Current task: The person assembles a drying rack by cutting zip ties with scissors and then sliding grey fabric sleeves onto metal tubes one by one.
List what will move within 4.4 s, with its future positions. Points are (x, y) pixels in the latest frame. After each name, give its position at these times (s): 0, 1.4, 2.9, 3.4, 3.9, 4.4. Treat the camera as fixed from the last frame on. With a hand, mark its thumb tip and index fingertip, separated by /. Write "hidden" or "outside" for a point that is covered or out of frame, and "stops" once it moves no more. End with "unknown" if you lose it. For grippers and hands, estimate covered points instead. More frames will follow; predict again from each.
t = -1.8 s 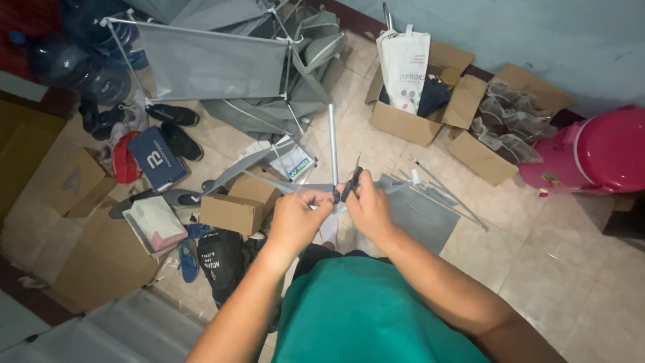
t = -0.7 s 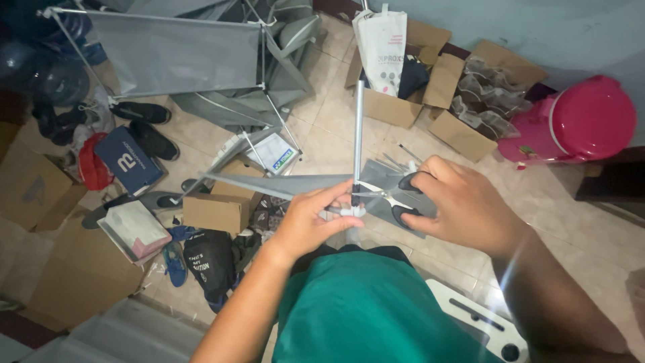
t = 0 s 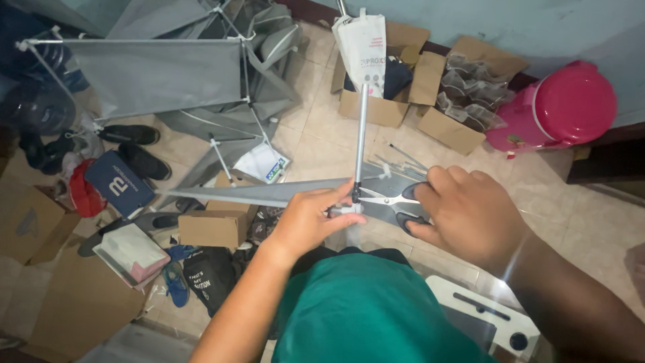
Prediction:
black-handled scissors: (393, 202) (364, 112) (358, 123) (333, 126) (360, 117) (350, 124)
short metal tube with black tape: (361, 143) (364, 155) (338, 156) (336, 163) (345, 159) (339, 163)
grey fabric shelf with rods and white connectors: (287, 194) (305, 197) (300, 189) (294, 197) (301, 192) (300, 195)
left hand: (359, 224)/(355, 180) (360, 219)/(369, 216) (327, 208)/(320, 208) (334, 217)/(329, 215) (331, 216)/(334, 215) (334, 218)/(327, 218)
right hand: (414, 232)/(422, 200) (378, 111)/(353, 139) (352, 124)/(337, 140) (346, 124)/(327, 152) (361, 124)/(340, 143) (353, 125)/(333, 148)

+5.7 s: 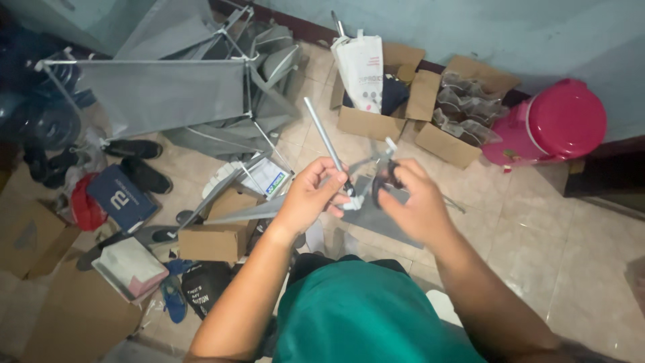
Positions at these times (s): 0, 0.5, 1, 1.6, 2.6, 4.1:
black-handled scissors: (381, 171) (380, 223) (380, 218) (378, 215) (372, 178) (374, 173)
short metal tube with black tape: (329, 146) (319, 138) (317, 140) (321, 141) (332, 140) (336, 146)
left hand: (341, 176)/(344, 170) (345, 173)/(343, 159) (346, 174)/(344, 161) (345, 176)/(344, 163) (352, 194)/(349, 153) (345, 202)/(347, 177)
right hand: (381, 193)/(382, 178) (377, 242)/(398, 237) (376, 236)/(400, 234) (378, 232)/(395, 226) (372, 193)/(377, 181) (374, 184)/(376, 178)

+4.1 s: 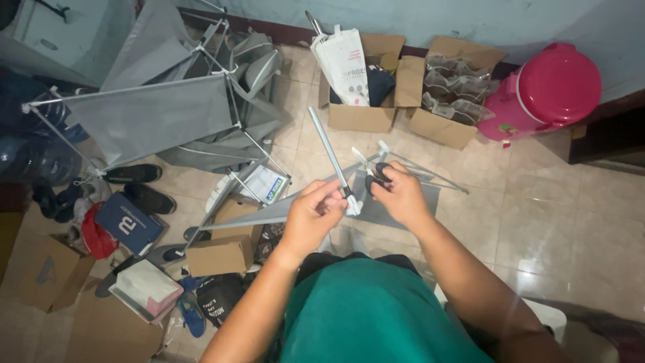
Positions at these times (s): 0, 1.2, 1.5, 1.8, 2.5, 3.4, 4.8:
black-handled scissors: (371, 173) (379, 192) (384, 178) (408, 171) (374, 219) (381, 226) (358, 234)
short metal tube with black tape: (330, 151) (319, 141) (322, 142) (327, 144) (324, 144) (333, 148) (328, 146)
grey fabric shelf with rods and white connectors: (280, 209) (279, 209) (279, 209) (280, 209) (279, 212) (280, 216) (313, 211)
left hand: (345, 206)/(344, 181) (335, 189)/(332, 172) (337, 188)/(336, 171) (340, 192)/(340, 174) (345, 194)/(340, 176) (344, 198)/(346, 184) (318, 182)/(326, 178)
right hand: (372, 184)/(373, 179) (384, 202)/(380, 206) (387, 197)/(378, 199) (398, 173)/(411, 172) (348, 199)/(350, 190) (356, 204)/(359, 205) (339, 215)/(345, 212)

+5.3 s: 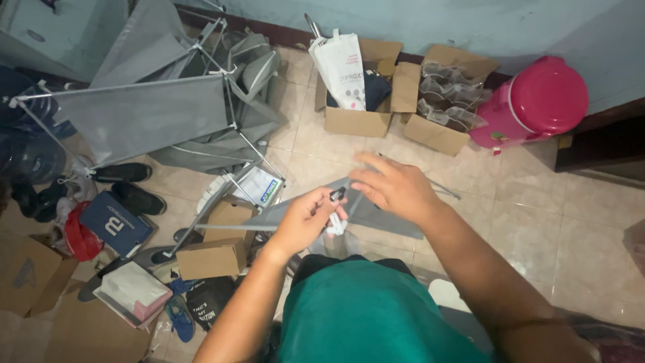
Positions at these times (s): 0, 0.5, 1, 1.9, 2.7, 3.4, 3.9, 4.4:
black-handled scissors: hidden hidden hidden hidden (366, 229) (380, 163) (350, 189) (378, 185)
short metal tube with black tape: (341, 193) (349, 198) (356, 189) (356, 197) (349, 195) (346, 216) (339, 221) (334, 230)
left hand: (335, 203)/(343, 201) (326, 207)/(330, 212) (318, 190)/(339, 197) (329, 188)/(333, 198) (334, 184)/(351, 181) (337, 196)/(352, 203) (340, 200)/(350, 214) (341, 205)/(350, 226)
right hand: (358, 189)/(357, 175) (358, 202)/(360, 192) (357, 201)/(366, 194) (352, 203)/(365, 201) (343, 201)/(349, 196) (384, 152)/(390, 146) (370, 186)/(354, 178) (367, 198)/(365, 190)

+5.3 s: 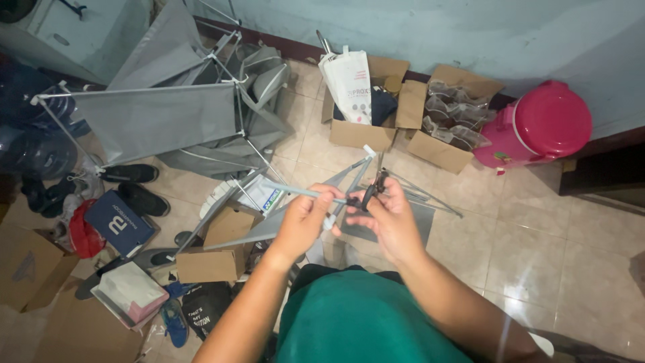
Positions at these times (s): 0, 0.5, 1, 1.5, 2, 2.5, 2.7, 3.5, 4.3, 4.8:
black-handled scissors: (376, 184) (365, 226) (370, 219) (370, 220) (370, 220) (370, 217) (362, 225) (362, 209) (363, 210) (373, 204)
short metal tube with black tape: (312, 194) (327, 186) (325, 181) (332, 182) (332, 183) (327, 182) (334, 186) (331, 183) (334, 186) (329, 182)
grey fabric shelf with rods and white connectors: (280, 217) (272, 226) (268, 222) (269, 223) (268, 223) (269, 222) (271, 224) (276, 219) stops
left hand: (329, 194)/(341, 195) (326, 190)/(340, 176) (327, 190)/(332, 200) (336, 191)/(338, 201) (338, 192)/(338, 199) (329, 190)/(335, 199) (335, 193)/(343, 201) (333, 189)/(340, 200) (336, 192)/(339, 206) (332, 186)/(336, 199)
right hand: (367, 197)/(369, 185) (381, 246)/(389, 221) (390, 237)/(394, 209) (392, 236)/(392, 204) (390, 237)/(390, 205) (389, 235)/(392, 212) (385, 242)/(385, 212) (355, 216)/(372, 210) (362, 218)/(350, 201) (370, 218)/(354, 205)

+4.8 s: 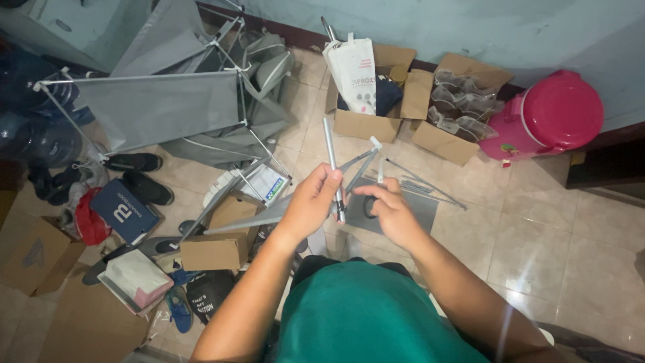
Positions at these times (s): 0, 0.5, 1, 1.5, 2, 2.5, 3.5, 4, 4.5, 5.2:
black-handled scissors: (377, 192) (366, 213) (360, 181) (362, 165) (358, 177) (354, 179) (379, 178) hidden hidden hidden
short metal tube with black tape: (334, 169) (338, 170) (355, 157) (335, 156) (338, 157) (342, 153) (330, 164) (357, 202) (350, 207) (359, 197)
grey fabric shelf with rods and white connectors: (280, 209) (281, 210) (291, 205) (288, 203) (285, 203) (287, 205) (292, 197) (295, 200) (286, 204) (279, 211)
left hand: (337, 173)/(341, 187) (342, 178)/(342, 190) (350, 194)/(351, 206) (348, 191)/(345, 199) (342, 203)/(339, 204) (354, 207)/(345, 209) (348, 205)/(342, 209) (347, 216)/(344, 229) (326, 198)/(336, 211) (334, 185)/(336, 193)
right hand: (374, 206)/(358, 193) (348, 216)/(348, 214) (357, 200)/(362, 197) (357, 184)/(358, 188) (354, 201)/(354, 194) (357, 204)/(359, 196) (368, 181)/(364, 173) (357, 203)/(356, 194) (355, 217)/(362, 208) (382, 182)/(364, 175)

